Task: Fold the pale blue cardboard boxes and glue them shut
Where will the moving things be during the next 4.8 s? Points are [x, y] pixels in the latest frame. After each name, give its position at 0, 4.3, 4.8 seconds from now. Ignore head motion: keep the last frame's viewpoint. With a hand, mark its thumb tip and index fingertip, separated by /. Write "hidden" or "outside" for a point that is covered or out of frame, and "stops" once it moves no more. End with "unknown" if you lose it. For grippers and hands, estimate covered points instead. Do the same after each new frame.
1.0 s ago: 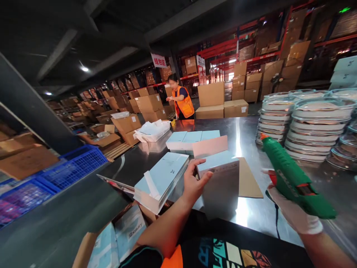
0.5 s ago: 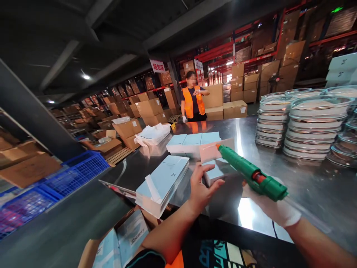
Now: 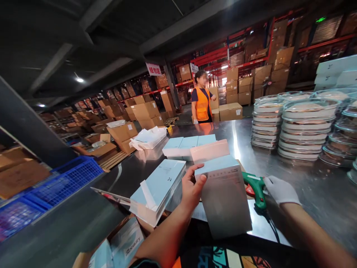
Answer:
green hot glue gun: [255, 186] [239, 183] [256, 171]
pale blue cardboard box: [222, 192] [217, 183] [217, 179]
left hand: [205, 175]/[203, 166] [218, 183]/[211, 174] [214, 180]/[208, 172]
right hand: [255, 173]/[262, 183] [231, 184]/[239, 191] [247, 175]/[247, 178]

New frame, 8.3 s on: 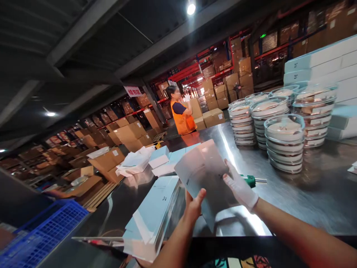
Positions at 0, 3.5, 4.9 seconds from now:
green hot glue gun: [249, 180] [241, 164] [246, 184]
pale blue cardboard box: [204, 179] [203, 191] hidden
left hand: [204, 187]/[200, 176] [199, 185]/[193, 178] unknown
right hand: [223, 176]/[221, 158] [234, 168]/[235, 174] [257, 144]/[263, 128]

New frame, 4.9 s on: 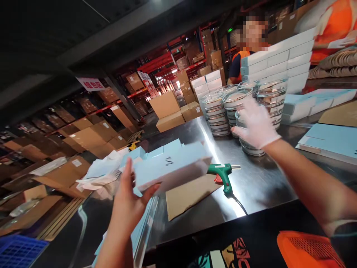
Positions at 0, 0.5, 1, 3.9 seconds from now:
pale blue cardboard box: hidden hidden [206, 180] [176, 193]
oval glass dish with lid: [247, 117] [248, 114] [204, 162] hidden
right hand: [230, 134]/[234, 117] [250, 111]/[249, 116] [207, 147]/[212, 149] unknown

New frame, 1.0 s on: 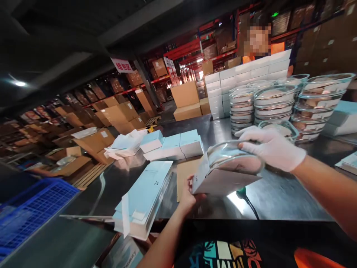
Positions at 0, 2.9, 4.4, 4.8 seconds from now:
green hot glue gun: [242, 193] hidden [230, 168] [230, 168]
pale blue cardboard box: [224, 176] [195, 180] [204, 179] [208, 167]
left hand: [206, 193]/[194, 176] [190, 179]/[187, 170] [202, 199]/[206, 181] [195, 182]/[192, 165]

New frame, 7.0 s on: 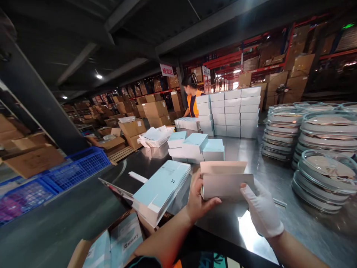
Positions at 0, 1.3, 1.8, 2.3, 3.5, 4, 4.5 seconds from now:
pale blue cardboard box: [226, 186] [228, 173] [246, 188] [281, 218] [304, 188] [251, 171] [233, 178]
oval glass dish with lid: [329, 167] [329, 167] [329, 167] [329, 167] [319, 166] [314, 152] [246, 169]
left hand: [217, 203]/[210, 182] [225, 190]/[214, 175] unknown

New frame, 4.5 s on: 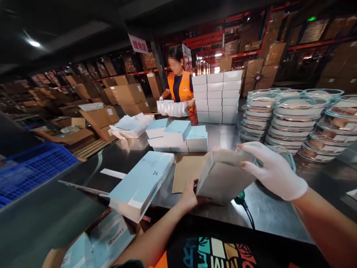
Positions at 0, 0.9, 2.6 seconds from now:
green hot glue gun: [240, 198] [232, 173] [231, 187]
pale blue cardboard box: [212, 162] [199, 175] [203, 176]
right hand: [243, 160]/[239, 149] [227, 177]/[232, 173] [221, 164]/[221, 157]

